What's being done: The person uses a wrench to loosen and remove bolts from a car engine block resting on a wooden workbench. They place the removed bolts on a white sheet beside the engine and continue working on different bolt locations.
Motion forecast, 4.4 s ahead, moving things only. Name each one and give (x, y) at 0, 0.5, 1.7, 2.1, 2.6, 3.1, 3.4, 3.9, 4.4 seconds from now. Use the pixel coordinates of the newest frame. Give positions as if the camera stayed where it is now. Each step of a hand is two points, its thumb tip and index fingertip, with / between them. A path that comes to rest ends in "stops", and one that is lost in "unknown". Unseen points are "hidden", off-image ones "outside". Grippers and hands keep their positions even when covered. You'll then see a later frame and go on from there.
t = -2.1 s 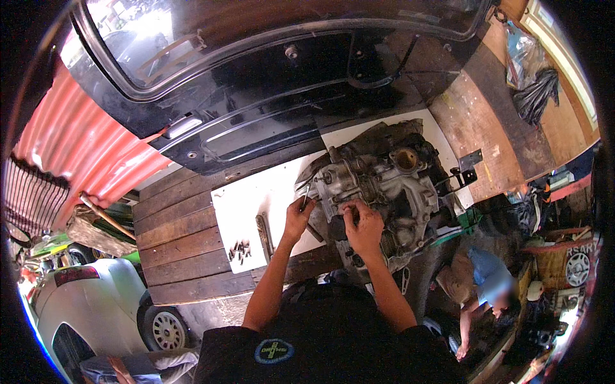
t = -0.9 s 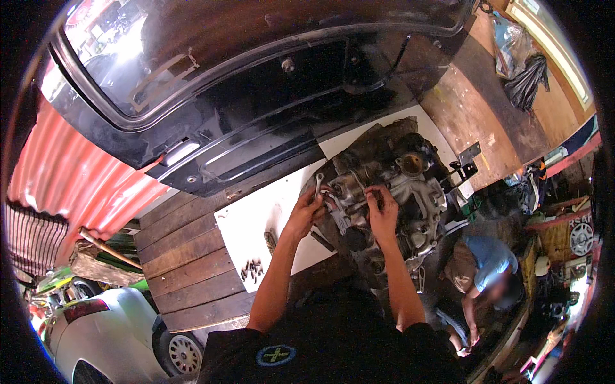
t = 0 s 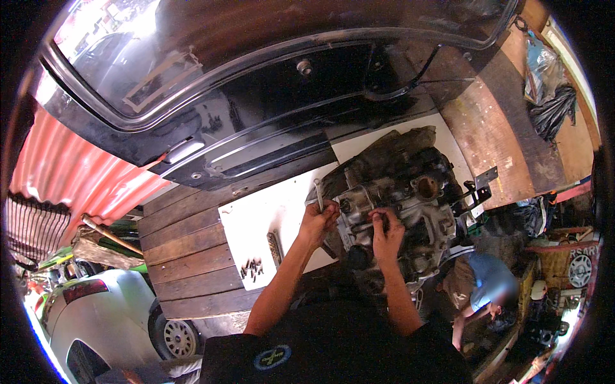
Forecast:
silver combination wrench: (319, 197) (316, 182) (333, 196) (329, 194) (320, 195) (252, 217) (241, 220) (277, 240) (277, 272)
long dark bolt: hidden hidden hidden hidden hidden (281, 209) (272, 220) (292, 250) (297, 277)
left hand: (334, 204)/(336, 208) (312, 173)/(319, 180) (341, 209)/(340, 214) (341, 208)/(342, 213) (336, 204)/(334, 214) (275, 215)/(273, 216) (254, 230)/(249, 233) (295, 246)/(290, 252) (291, 282)/(295, 260)
right hand: (377, 213)/(373, 214) (375, 215)/(372, 215) (376, 216)/(372, 215) (376, 217)/(372, 217) (375, 216)/(371, 217) (376, 217)/(373, 216) (379, 215)/(375, 217) (354, 242)/(353, 234) (307, 276)/(303, 261)

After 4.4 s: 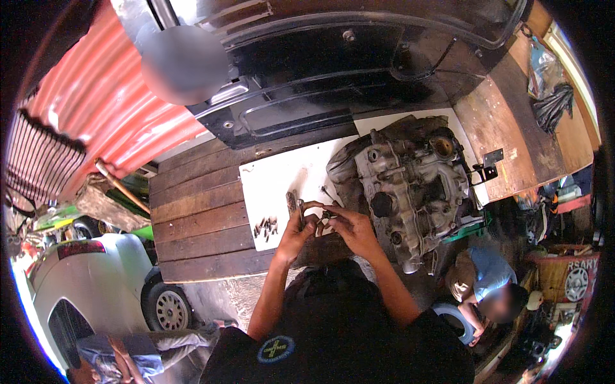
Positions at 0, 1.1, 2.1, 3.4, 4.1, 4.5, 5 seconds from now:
silver combination wrench: (302, 215) (243, 218) (248, 207) (340, 179) (339, 184) (344, 180) (273, 186)
long dark bolt: (322, 221) (283, 216) (274, 212) stops
left hand: (317, 224)/(319, 207) (242, 218)/(253, 224) (252, 212)/(257, 213) (348, 178)/(347, 177) (345, 184)/(348, 186) (352, 183)/(352, 185) (280, 194)/(278, 197)
right hand: (330, 224)/(327, 209) (286, 228)/(286, 226) (295, 223)/(296, 216) (398, 193)/(394, 190) (402, 193)/(398, 191) stops

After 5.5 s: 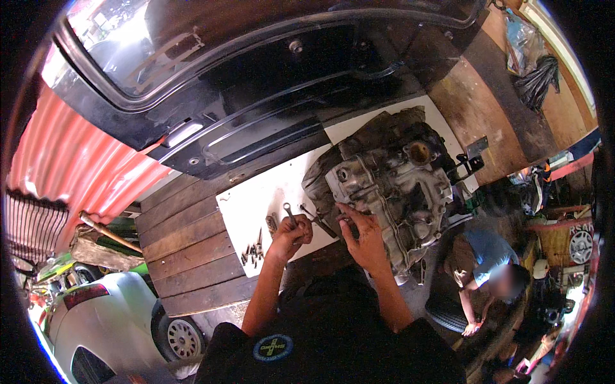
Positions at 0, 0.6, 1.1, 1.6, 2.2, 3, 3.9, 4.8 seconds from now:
silver combination wrench: (291, 217) (281, 248) (249, 266) (229, 260) (232, 255) (316, 268) (350, 252) (344, 253)
long dark bolt: (306, 227) (298, 252) (277, 253) (263, 235) stops
left hand: (304, 226)/(301, 231) (300, 254)/(290, 239) (257, 266)/(261, 266) (234, 259)/(238, 261) (237, 258)/(240, 259) (328, 270)/(327, 268) (362, 250)/(362, 248) (362, 250)/(365, 250)
right hand: (344, 222)/(340, 210) (303, 253)/(299, 242) (280, 252)/(278, 248) (266, 246)/(265, 238) (275, 256)/(273, 246) (388, 248)/(383, 239) (392, 247)/(387, 243) (393, 249)/(389, 246)

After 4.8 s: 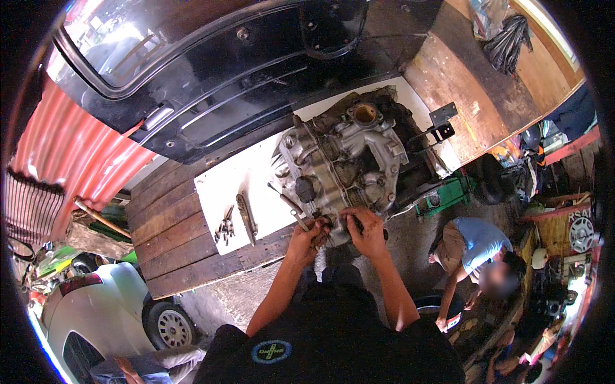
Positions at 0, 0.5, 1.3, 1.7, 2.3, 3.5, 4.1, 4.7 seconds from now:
silver combination wrench: (302, 224) (300, 224) (303, 222) (303, 224) (283, 226) (257, 234) (248, 236) (300, 233)
left hand: (319, 220)/(324, 221) (317, 222)/(320, 223) (318, 224)/(325, 220) (321, 221)/(330, 219) (296, 222)/(302, 225) (268, 229)/(275, 235) (258, 232)/(265, 237) (311, 228)/(305, 227)
right hand: (349, 217)/(345, 214) (350, 218)/(345, 214) (349, 215)/(345, 211) (350, 213)/(347, 209) (321, 226)/(328, 220) (320, 224)/(324, 226) (323, 223)/(327, 225) (349, 202)/(351, 201)

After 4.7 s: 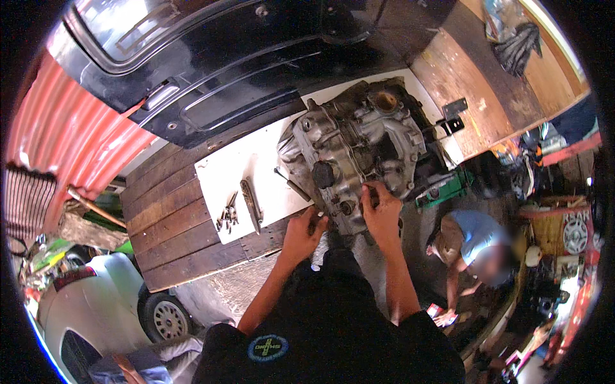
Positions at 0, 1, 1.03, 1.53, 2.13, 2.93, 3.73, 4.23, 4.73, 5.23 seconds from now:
silver combination wrench: (312, 221) (319, 220) (319, 219) (318, 213) (318, 213) (319, 211) (319, 209) (322, 207) (248, 246) (275, 237)
left hand: (324, 216)/(317, 214) (332, 214)/(334, 228) (332, 214)/(333, 228) (330, 213)/(331, 222) (333, 211)/(333, 220) (332, 214)/(330, 222) (328, 212)/(330, 223) (339, 209)/(338, 218) (255, 232)/(257, 238) (283, 232)/(285, 242)
right hand: (364, 190)/(366, 189) (358, 200)/(357, 195) (358, 200)/(357, 194) (358, 194)/(356, 193) (359, 195)/(357, 194) (359, 195)/(356, 192) (358, 195)/(356, 193) (357, 196)/(356, 193) (358, 192)/(355, 190) (358, 199)/(355, 196)

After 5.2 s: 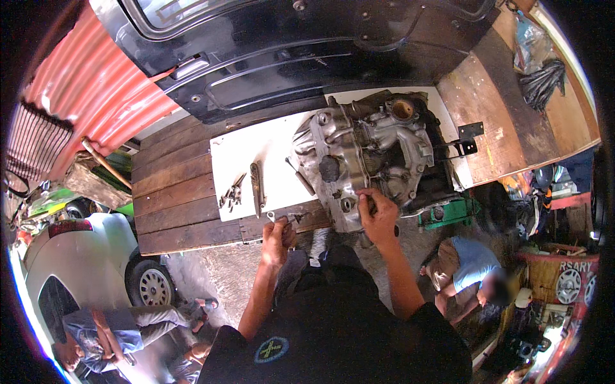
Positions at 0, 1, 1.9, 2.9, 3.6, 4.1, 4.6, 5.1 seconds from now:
silver combination wrench: (274, 222) (249, 222) (224, 212) (211, 200) (216, 200) (213, 200) (225, 209) (286, 211)
long dark bolt: (297, 218) (266, 222) (247, 212) (247, 183) (251, 180) stops
left hand: (282, 218)/(282, 228) (253, 233)/(272, 221) (235, 207)/(240, 207) (211, 198)/(216, 197) (218, 197)/(224, 197) (214, 197)/(221, 198) (228, 206)/(232, 208) (297, 211)/(298, 211)
right hand: (360, 200)/(358, 195) (283, 219)/(284, 220) (260, 215)/(261, 214) (250, 194)/(254, 193) (254, 182)/(262, 180) (252, 212)/(258, 209) (281, 224)/(286, 221) (358, 195)/(354, 190)

